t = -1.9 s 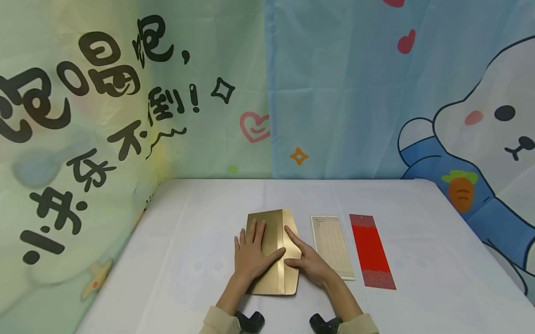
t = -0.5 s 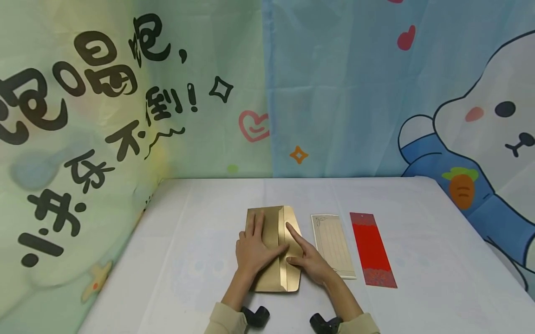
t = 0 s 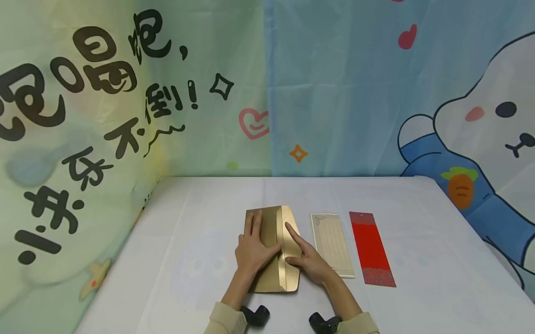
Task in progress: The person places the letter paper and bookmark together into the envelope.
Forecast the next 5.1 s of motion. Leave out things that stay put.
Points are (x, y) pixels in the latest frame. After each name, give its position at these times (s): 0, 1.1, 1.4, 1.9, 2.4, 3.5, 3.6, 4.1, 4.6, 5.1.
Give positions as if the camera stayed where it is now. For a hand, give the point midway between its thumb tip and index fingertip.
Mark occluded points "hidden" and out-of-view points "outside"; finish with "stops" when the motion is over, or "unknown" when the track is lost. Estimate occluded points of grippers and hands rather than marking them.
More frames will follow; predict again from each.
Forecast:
cream letter paper: (332, 245) (327, 243) (326, 244) (326, 243) (325, 240) (317, 238) (318, 239) (319, 248) (322, 248) (303, 242)
right hand: (295, 238) (335, 233) (332, 233) (331, 233) (333, 231) (331, 232) (331, 232) (331, 236) (332, 239) (314, 235)

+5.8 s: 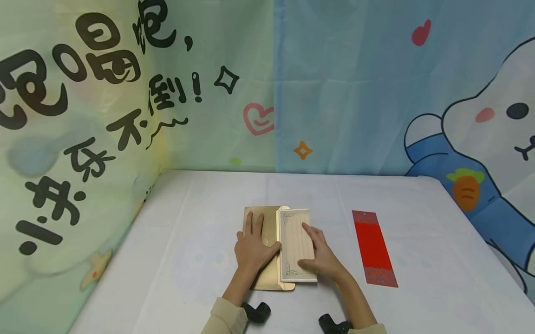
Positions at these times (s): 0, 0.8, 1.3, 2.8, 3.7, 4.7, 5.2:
cream letter paper: (298, 245) (292, 247) (289, 248) (283, 249) (280, 247) hidden hidden
right hand: (309, 239) (303, 241) (299, 242) (291, 243) (293, 245) (289, 245) (289, 244)

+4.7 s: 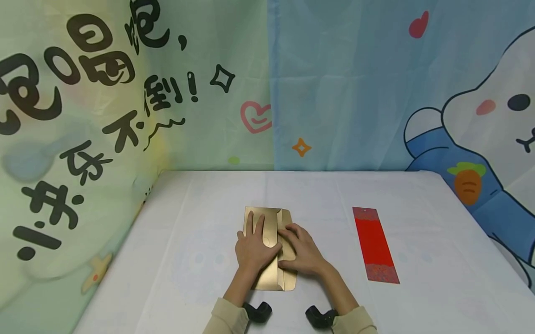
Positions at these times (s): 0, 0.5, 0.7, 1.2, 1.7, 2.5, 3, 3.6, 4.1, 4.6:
red bookmark: (375, 244) (375, 244) (375, 244) (375, 244) (372, 243) (372, 241) (371, 239) (362, 245) (314, 240) (298, 244)
right hand: (289, 243) (288, 243) (288, 243) (333, 224) (377, 229) (374, 231) (379, 228) (373, 229) (330, 230) (313, 235)

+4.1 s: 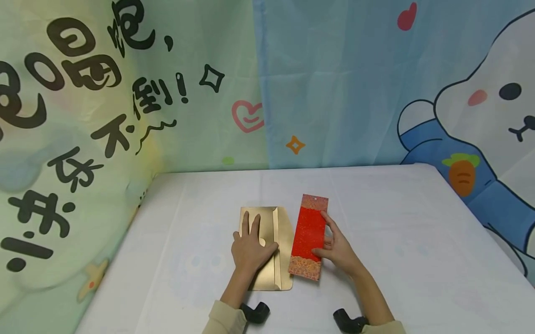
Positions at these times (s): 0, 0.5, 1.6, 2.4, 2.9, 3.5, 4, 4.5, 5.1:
red bookmark: (309, 238) (294, 242) (283, 249) (281, 248) (278, 248) (275, 246) (275, 244) (275, 235) (274, 229)
right hand: (325, 228) (308, 232) (294, 239) (294, 238) (289, 239) stops

